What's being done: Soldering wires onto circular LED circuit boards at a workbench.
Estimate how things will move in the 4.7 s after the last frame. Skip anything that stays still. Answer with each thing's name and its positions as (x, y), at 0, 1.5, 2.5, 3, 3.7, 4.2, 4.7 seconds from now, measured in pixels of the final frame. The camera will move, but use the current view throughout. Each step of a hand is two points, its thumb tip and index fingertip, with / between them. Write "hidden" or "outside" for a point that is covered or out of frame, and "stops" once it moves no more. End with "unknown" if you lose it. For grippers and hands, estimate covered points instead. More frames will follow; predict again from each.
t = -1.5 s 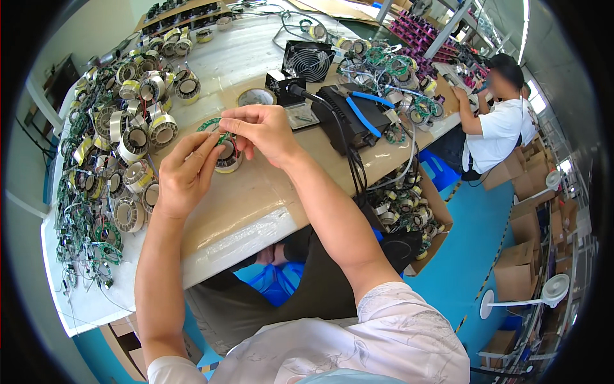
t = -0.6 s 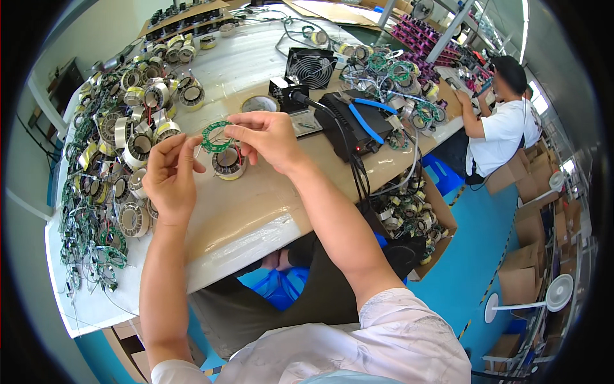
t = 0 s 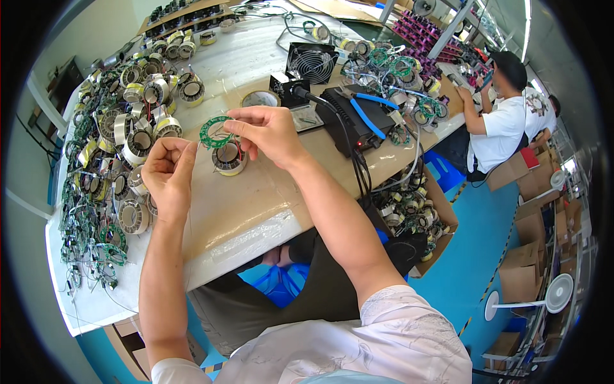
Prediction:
black-handled soldering iron: (301, 93) (305, 95) (290, 114) (284, 153) (277, 157) (277, 157) (293, 136)
left hand: (192, 145)/(187, 147) (207, 145)/(204, 145) (205, 145)/(201, 147) stops

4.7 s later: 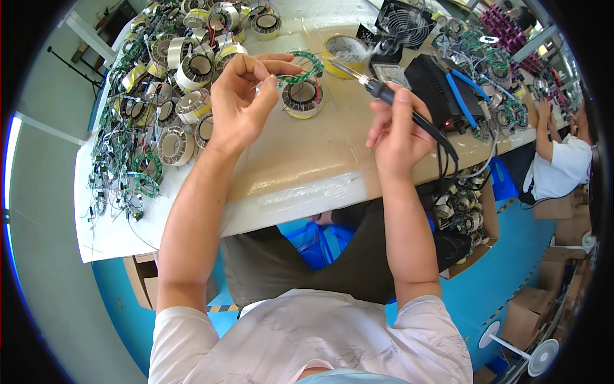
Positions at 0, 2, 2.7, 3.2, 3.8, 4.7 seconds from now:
black-handled soldering iron: (384, 93) hidden (375, 104) (383, 105) (363, 108) (373, 103)
thin solder wire: (271, 79) (286, 77) (287, 78) (281, 78) (276, 83) (275, 82)
left hand: (273, 79)/(267, 78) (284, 81)/(283, 78) (284, 83)/(285, 78) (282, 80)/(279, 78) (276, 85)/(270, 84) (277, 85)/(268, 83)

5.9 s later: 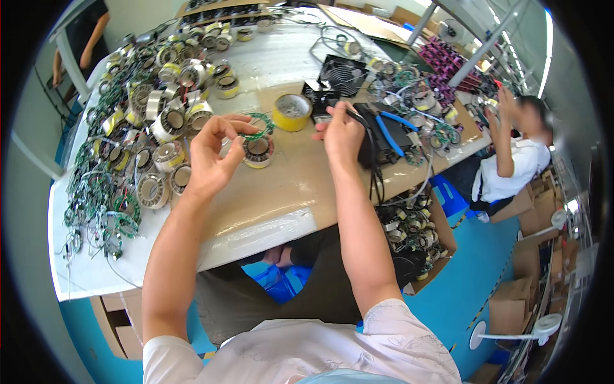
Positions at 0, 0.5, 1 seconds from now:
round motor stator with yellow tape: (257, 151) (259, 150) (325, 120)
thin solder wire: (238, 138) (240, 136) (217, 132)
left hand: (240, 139)/(235, 139) (241, 136)/(235, 136) (217, 131)/(213, 135)
right hand: (338, 105)/(334, 107) (255, 153)/(269, 146) (334, 87)/(337, 91)

